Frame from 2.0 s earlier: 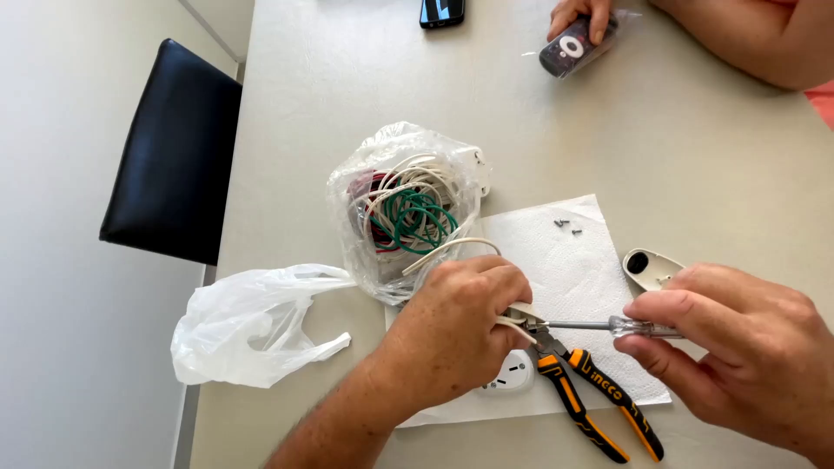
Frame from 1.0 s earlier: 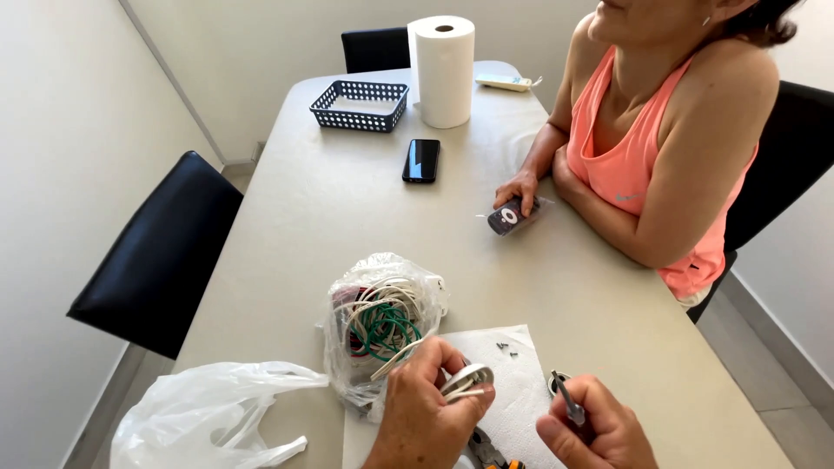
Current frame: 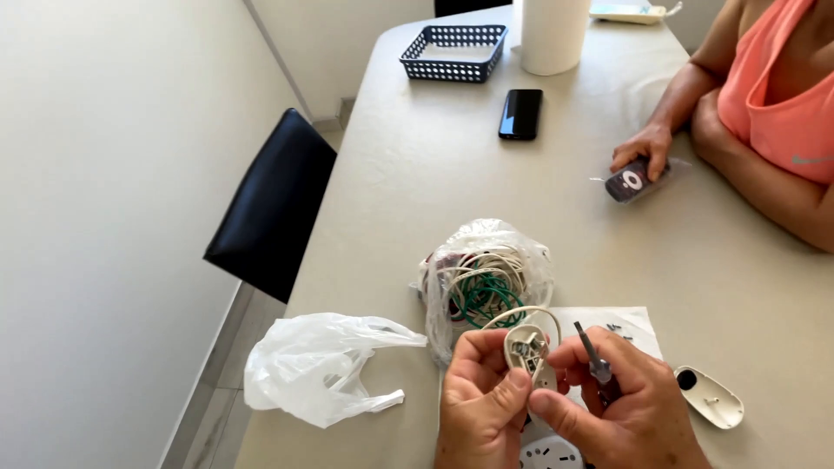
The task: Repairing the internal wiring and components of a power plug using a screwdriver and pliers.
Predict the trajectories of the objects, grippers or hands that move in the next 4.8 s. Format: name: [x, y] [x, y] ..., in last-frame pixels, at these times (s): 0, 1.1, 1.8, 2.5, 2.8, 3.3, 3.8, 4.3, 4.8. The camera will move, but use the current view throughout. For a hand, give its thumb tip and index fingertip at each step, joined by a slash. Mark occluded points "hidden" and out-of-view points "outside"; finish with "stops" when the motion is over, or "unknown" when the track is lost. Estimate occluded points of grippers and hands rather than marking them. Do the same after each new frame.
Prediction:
open cream plug housing: [528, 354] [546, 373] [545, 373] [532, 368] [530, 368] [531, 369] [505, 352] [582, 416] outside
clear-handled tester screwdriver: [599, 370] [605, 420] [609, 423] [599, 402] [602, 409] [603, 410] [577, 390] outside outside
short white cable: [547, 311] [575, 298] [575, 295] [565, 295] [570, 310] [571, 311] [559, 297] [576, 305] [627, 338]
left hand: [524, 369]/[507, 341] [545, 405]/[527, 340] [552, 411]/[531, 340] [547, 401]/[524, 330] [532, 391]/[526, 326] [532, 393]/[532, 327] [540, 363]/[488, 344] [611, 424]/[565, 412] outside/[665, 458]
right hand: [531, 395]/[554, 374] [545, 409]/[580, 416] [546, 415]/[575, 419] [540, 411]/[567, 408] [542, 424]/[566, 409] [543, 425]/[565, 412] [579, 407]/[572, 382] outside outside

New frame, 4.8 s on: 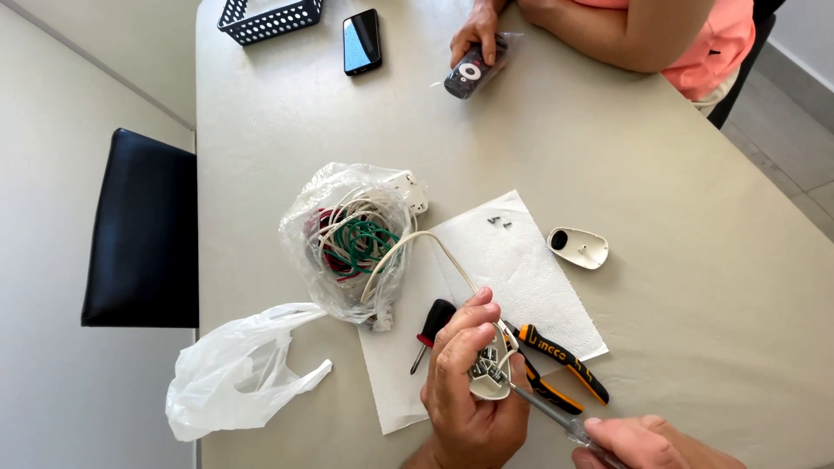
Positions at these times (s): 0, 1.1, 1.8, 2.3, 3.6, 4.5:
clear-handled tester screwdriver: [576, 429] [574, 432] [570, 428] [568, 429] [555, 419] [549, 417]
left hand: [513, 355]/[491, 333] [509, 353]/[494, 355] [504, 352]/[491, 353] [504, 357]/[490, 361] [493, 351]/[488, 355] [490, 351]/[487, 351]
right hand: [592, 434]/[620, 466] [582, 463]/[613, 468] [582, 452]/[579, 416] [591, 434]/[580, 417] [568, 420]/[562, 424] [558, 424]/[557, 440]

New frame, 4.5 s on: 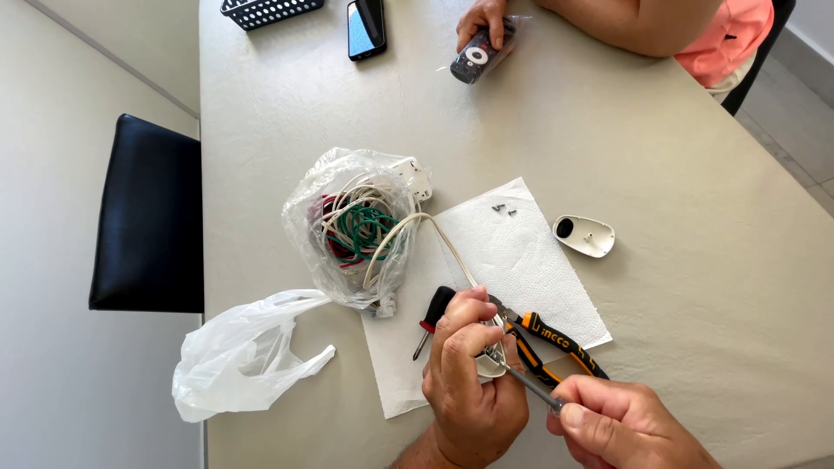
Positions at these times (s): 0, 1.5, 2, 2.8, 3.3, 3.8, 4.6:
open cream plug housing: [491, 352] [467, 324] [402, 302] [378, 273] [373, 274] [381, 281] [398, 292]
clear-handled tester screwdriver: [556, 405] [591, 353] [490, 285] [451, 269] [444, 278] [454, 290] [489, 239]
short white cable: [433, 219] [427, 223] [399, 223] [385, 201] [380, 202] [376, 200] [424, 239]
left hand: [500, 336]/[497, 337] [498, 335]/[449, 310] [421, 321]/[393, 284] [379, 294]/[362, 233] [372, 298]/[367, 234] [380, 301]/[376, 252] [387, 292]/[412, 251]
right hand: [566, 412]/[563, 428] [566, 389]/[572, 378] [433, 325]/[459, 309] [404, 276]/[422, 281] [393, 289]/[408, 288] [404, 292]/[412, 285] [450, 258]/[456, 256]

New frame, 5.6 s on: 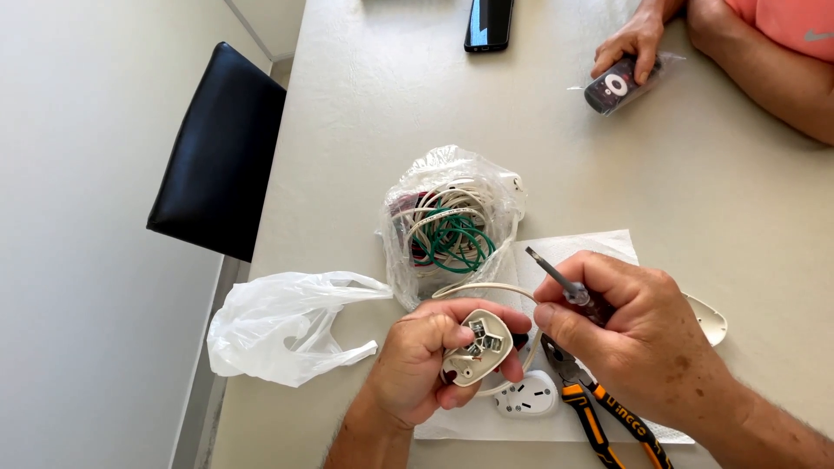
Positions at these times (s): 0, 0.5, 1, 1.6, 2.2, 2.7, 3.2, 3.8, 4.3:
open cream plug housing: [478, 348] [468, 352] [480, 341] [459, 334] [431, 322] [450, 329] [485, 335] stops
clear-handled tester screwdriver: [577, 294] [578, 295] [650, 252] [571, 322] [534, 341] [584, 301] [577, 322] [580, 319] [568, 332]
short white cable: [529, 296] [530, 295] [527, 314] [517, 312] [498, 305] [507, 296] [523, 290] stops
small metal terminal nut: hidden hidden [528, 350] [528, 350] [530, 330] [532, 314] [509, 325] [507, 319] [501, 324]
left hand: [470, 340]/[523, 327] [461, 338]/[523, 339] [471, 337]/[513, 316] [451, 328]/[491, 314] [419, 317]/[462, 300] [439, 326]/[480, 305] [474, 339]/[508, 311] [487, 339]/[511, 301] [479, 337]/[513, 302]
right hand: [538, 314]/[546, 322] [541, 315]/[546, 320] [596, 275]/[603, 273] [560, 338]/[561, 354] [547, 343]/[558, 356] [533, 325]/[542, 322] [512, 334]/[521, 336] [516, 326]/[525, 331] [508, 333]/[517, 331]

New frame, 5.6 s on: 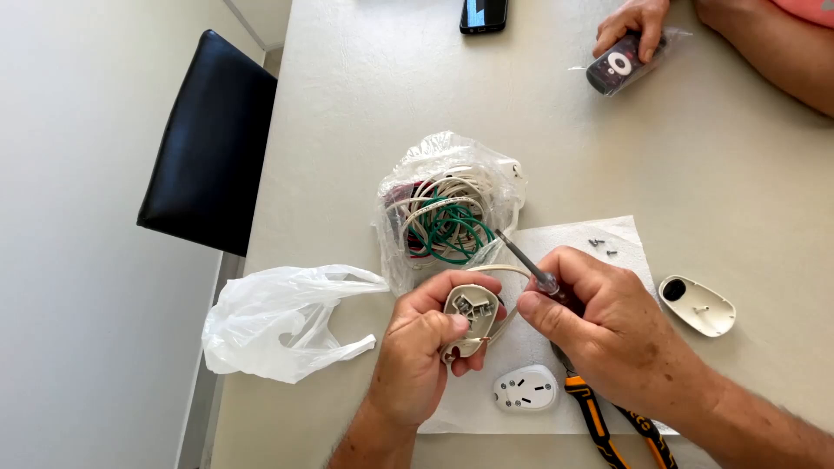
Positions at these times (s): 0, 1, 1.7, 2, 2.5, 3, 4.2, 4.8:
open cream plug housing: [469, 319] [466, 306] [456, 315] [449, 309] [456, 320] [477, 337] [493, 318] [488, 325]
clear-handled tester screwdriver: [546, 283] [540, 285] [548, 283] [552, 273] [555, 278] [571, 289] [553, 314] [539, 335]
small metal terminal nut: [485, 309] hidden hidden [506, 303] [514, 303] [517, 315] [501, 310] hidden
left hand: [461, 327]/[496, 289] [460, 314]/[489, 279] [447, 312]/[484, 283] [442, 309]/[475, 282] [448, 296]/[480, 299] [481, 294]/[509, 312] [504, 325]/[507, 286] [497, 322]/[508, 299]
right hand: [522, 300]/[538, 315] [506, 316]/[496, 305] [509, 315]/[506, 307] [518, 305]/[503, 290] [520, 312]/[508, 294] [526, 318]/[509, 311] [515, 314]/[521, 310] [537, 323]/[510, 318]

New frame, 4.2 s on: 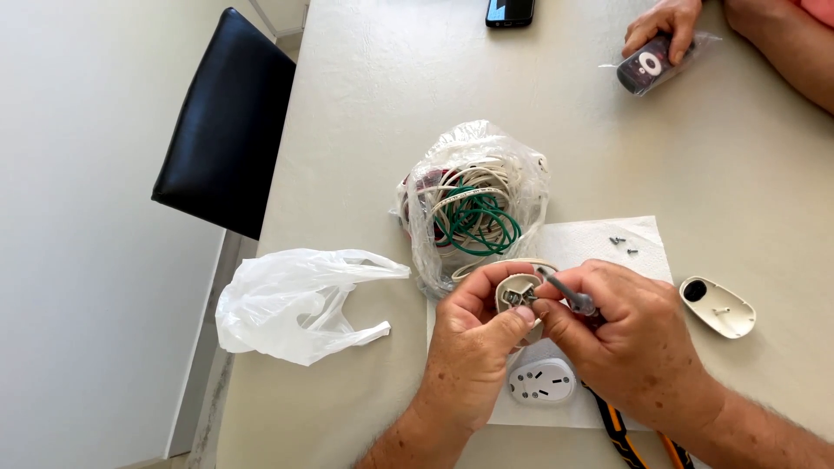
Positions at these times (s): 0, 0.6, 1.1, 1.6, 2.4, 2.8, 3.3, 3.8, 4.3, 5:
open cream plug housing: [520, 305] [513, 312] [515, 314] [512, 326] [522, 333] [522, 335] [516, 329] [505, 316] [508, 317] [494, 309]
clear-handled tester screwdriver: [581, 304] [566, 323] [572, 323] [646, 246] [609, 293] [605, 297] [602, 307] [598, 311] [604, 287] [709, 216]
short white cable: [550, 264] [558, 262] [563, 263] [564, 264] [562, 262] [552, 263] [574, 268] [573, 262] [562, 255] [574, 274]
small metal terminal nut: [529, 297] hidden hidden hidden hidden hidden hidden hidden hidden [542, 316]
left hand: [531, 311]/[535, 273] [523, 309]/[534, 287] [521, 309]/[537, 295] [515, 317]/[538, 307] [523, 329]/[549, 318] [525, 326]/[546, 311] [514, 317]/[536, 299] [505, 309]/[530, 294] [510, 313]/[534, 301] [490, 299]/[518, 288]
right hand: [542, 302]/[548, 298] [564, 311]/[539, 305] [546, 312]/[535, 305] [612, 293]/[583, 278] [550, 333]/[596, 331] [570, 328]/[561, 338] [547, 327]/[569, 321] [547, 333]/[566, 324] [551, 345]/[605, 326] [689, 233]/[677, 214]

